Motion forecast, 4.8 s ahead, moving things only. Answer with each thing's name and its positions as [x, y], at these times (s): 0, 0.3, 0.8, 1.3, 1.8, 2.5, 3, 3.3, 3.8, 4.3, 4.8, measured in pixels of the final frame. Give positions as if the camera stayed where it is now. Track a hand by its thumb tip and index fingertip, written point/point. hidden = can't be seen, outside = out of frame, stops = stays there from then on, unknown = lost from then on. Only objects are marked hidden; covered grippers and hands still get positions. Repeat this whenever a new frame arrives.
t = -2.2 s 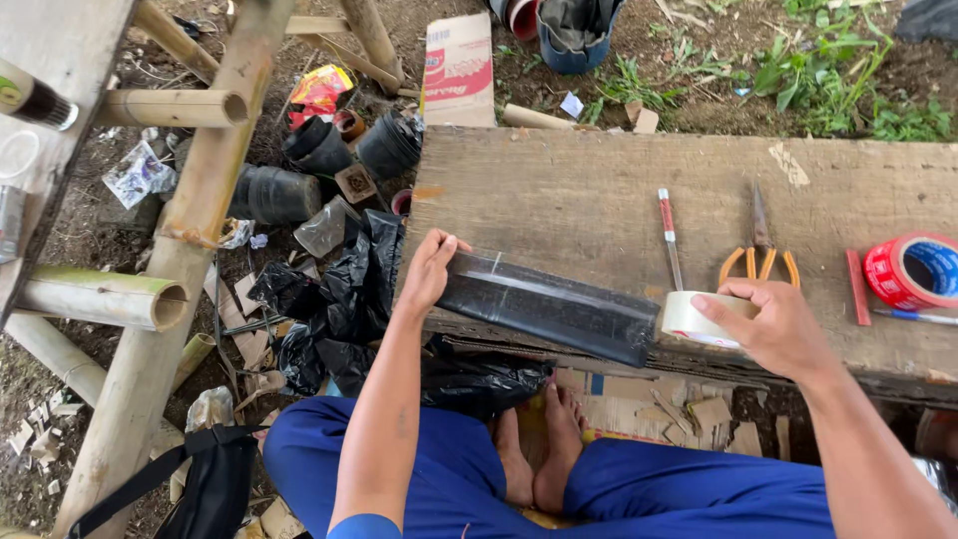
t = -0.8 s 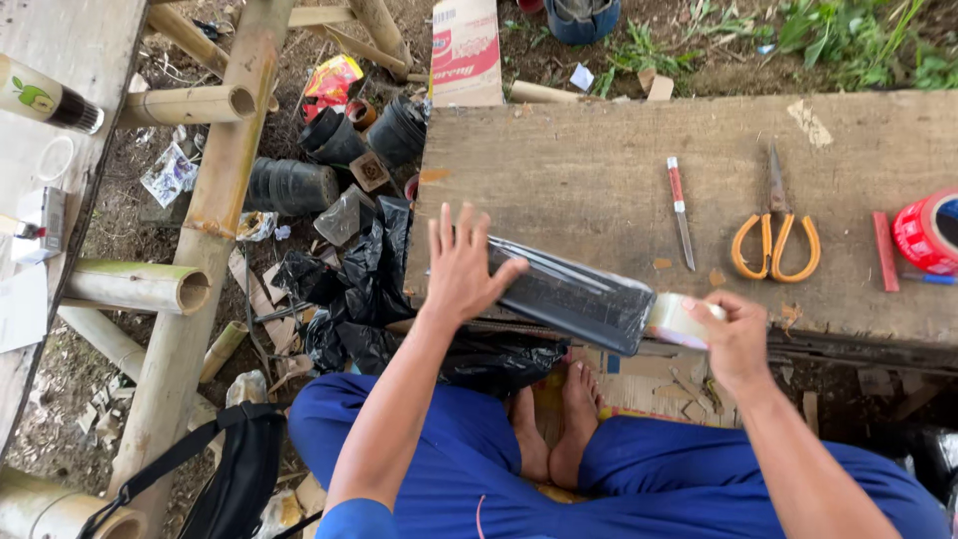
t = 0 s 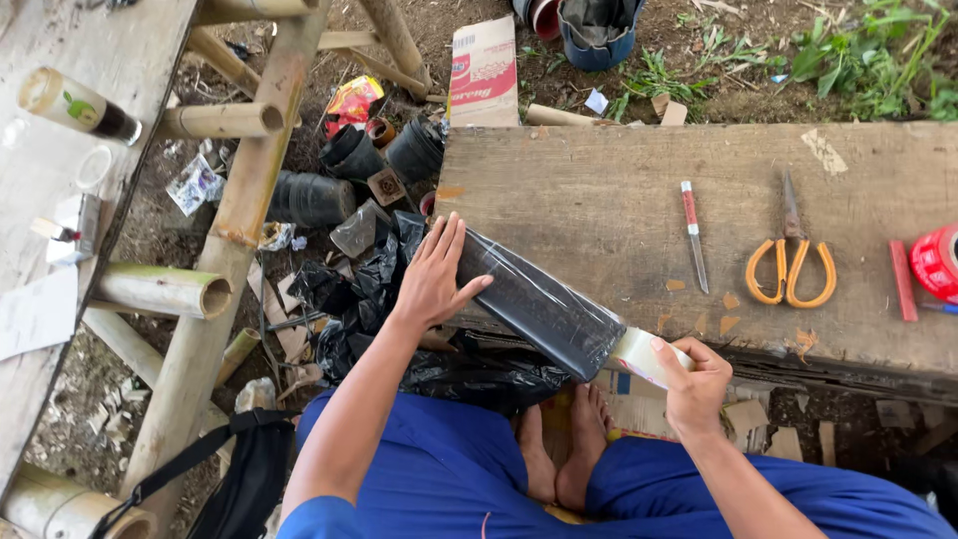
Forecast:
long box wrapped in black plastic: [528, 304] [527, 298] [519, 296] [518, 298] [525, 299] [533, 283] [539, 284] [532, 283] [528, 285] [526, 284] [527, 271]
roll of clear packing tape: [650, 358] [654, 360] [653, 367] [649, 366] [645, 374] [664, 368] [659, 366] [661, 374] [656, 379] [633, 365] [637, 358]
left hand: [487, 280]/[456, 224] [534, 320]/[507, 260] [610, 371]/[620, 315] [611, 351]/[585, 285] [615, 378]/[632, 333] [619, 367]/[648, 321] [630, 377]/[660, 327] [623, 378]/[590, 312] [512, 253]/[466, 208] [548, 308]/[514, 252] [604, 351]/[578, 288]
right hand: [660, 345]/[662, 360] [667, 347]/[668, 362] [661, 353]/[663, 367] [655, 351]/[657, 372] [648, 359]/[654, 382] [664, 364]/[664, 376] [658, 380]/[661, 366] [677, 363]/[666, 354] [652, 395]/[657, 371] [622, 374]/[642, 359] [623, 369]/[645, 354]

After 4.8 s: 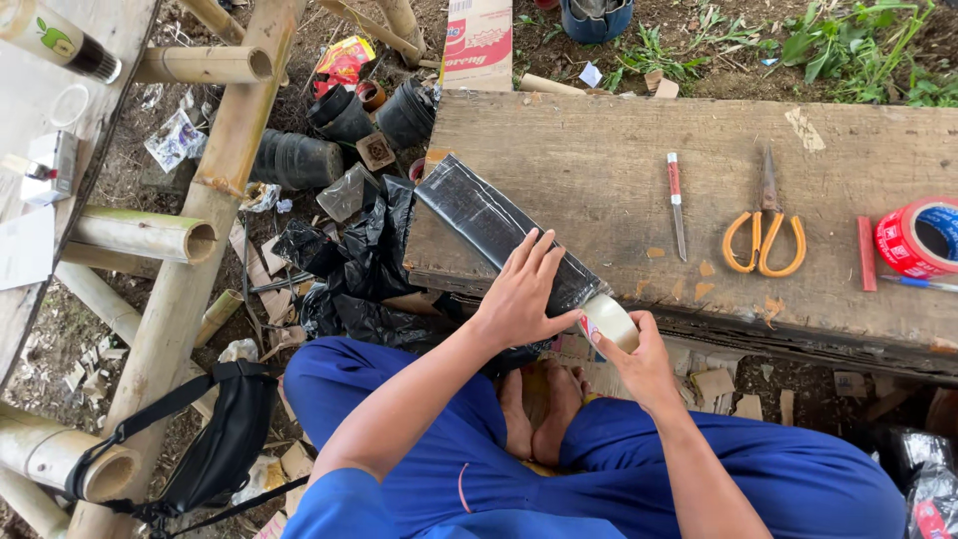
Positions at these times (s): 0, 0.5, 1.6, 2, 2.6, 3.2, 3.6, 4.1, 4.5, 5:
long box wrapped in black plastic: [506, 237] [500, 239] [508, 238] [508, 238] [508, 238] [508, 238] [531, 246] [505, 257] [501, 245] [496, 252]
roll of clear packing tape: [609, 325] [605, 328] [631, 336] [636, 338] [632, 335] [596, 399] [537, 370] [540, 215] [551, 215] [547, 221]
small knife with red and white handle: [677, 205] [677, 205] [680, 199] [641, 280] [692, 228] [677, 217] stops
left hand: [577, 314]/[555, 253] [575, 316]/[582, 272] [650, 364]/[596, 302] [651, 363]/[581, 297] [648, 359]/[621, 306] [609, 403]/[610, 351] [521, 380]/[553, 325] [499, 210]/[533, 188] [507, 203]/[542, 185] [497, 210]/[535, 180]
right hand: [595, 335]/[616, 322] [619, 323]/[611, 327] [673, 188]/[696, 168] [675, 293]/[668, 277] [714, 242]/[713, 228] [659, 269]/[661, 260] [605, 321]/[605, 280] [555, 346]/[600, 307] [567, 311]/[604, 273] [534, 319]/[594, 267]

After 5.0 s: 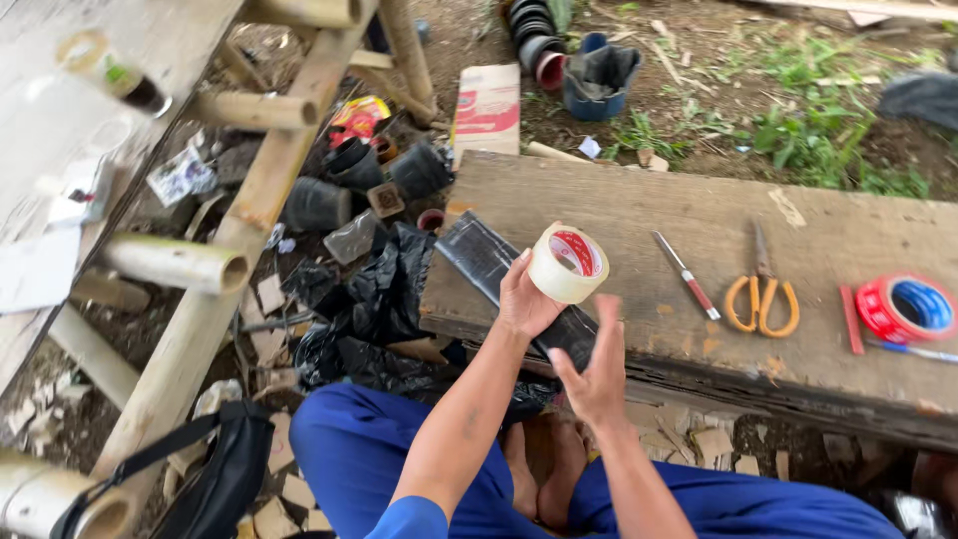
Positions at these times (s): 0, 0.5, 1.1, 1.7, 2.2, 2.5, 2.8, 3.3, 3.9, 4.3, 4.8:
long box wrapped in black plastic: [519, 292] [480, 280] [484, 281] [526, 268] [537, 239] [539, 230] [526, 248] [559, 265] [559, 265] [544, 241] [581, 269]
roll of clear packing tape: [567, 264] [348, 311] [404, 309] [418, 304] [439, 316] [432, 296] [564, 173] [625, 158] [725, 255] [718, 313] [700, 322]
left hand: [522, 253]/[554, 226] [310, 325]/[339, 292] [365, 314]/[390, 289] [373, 304]/[405, 280] [390, 321]/[422, 281] [374, 316]/[399, 236] [538, 174]/[557, 114] [603, 153]/[596, 96] [618, 226]/[629, 108] [551, 264]/[575, 157] [583, 273]/[586, 156]
right hand: [556, 358]/[611, 308] [512, 376]/[552, 280] [425, 270]/[463, 209] [483, 215]/[525, 131] [537, 250]/[639, 154] [528, 245]/[590, 166] [540, 262]/[584, 165] [578, 267]/[693, 196] [735, 281]/[747, 228] [732, 347]/[734, 304] [703, 339]/[723, 297]

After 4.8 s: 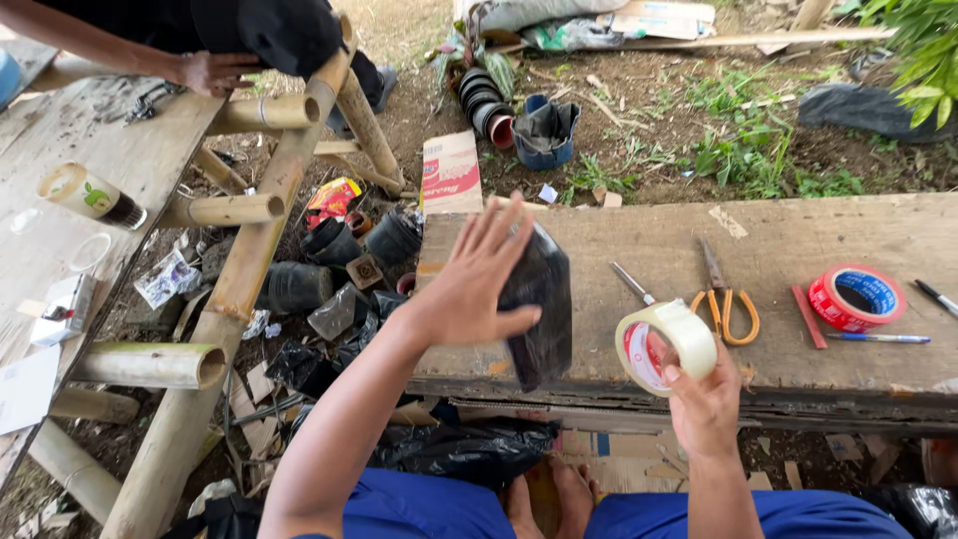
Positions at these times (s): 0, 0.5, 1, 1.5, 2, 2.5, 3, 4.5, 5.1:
long box wrapped in black plastic: [536, 304] [548, 296] [503, 307] [503, 307] [503, 307] [503, 307] [503, 307] [547, 290] [501, 297]
roll of clear packing tape: [665, 347] [666, 308] [571, 259] [659, 278] [592, 285] [574, 272] [619, 335] [607, 342] [581, 347]
left hand: [544, 309]/[531, 209] [577, 312]/[547, 241] [511, 283]/[485, 206] [538, 288]/[505, 213] [552, 279]/[553, 237] [529, 242]/[529, 233] [547, 243]/[541, 250] [570, 249]/[543, 233] [531, 351]/[554, 273]
right hand: [669, 363]/[682, 322] [663, 333]/[685, 299] [559, 300]/[593, 265] [648, 332]/[688, 287] [582, 328]/[596, 284] [559, 337]/[596, 279] [613, 324]/[614, 326] [618, 335]/[613, 350] [596, 351]/[596, 366]

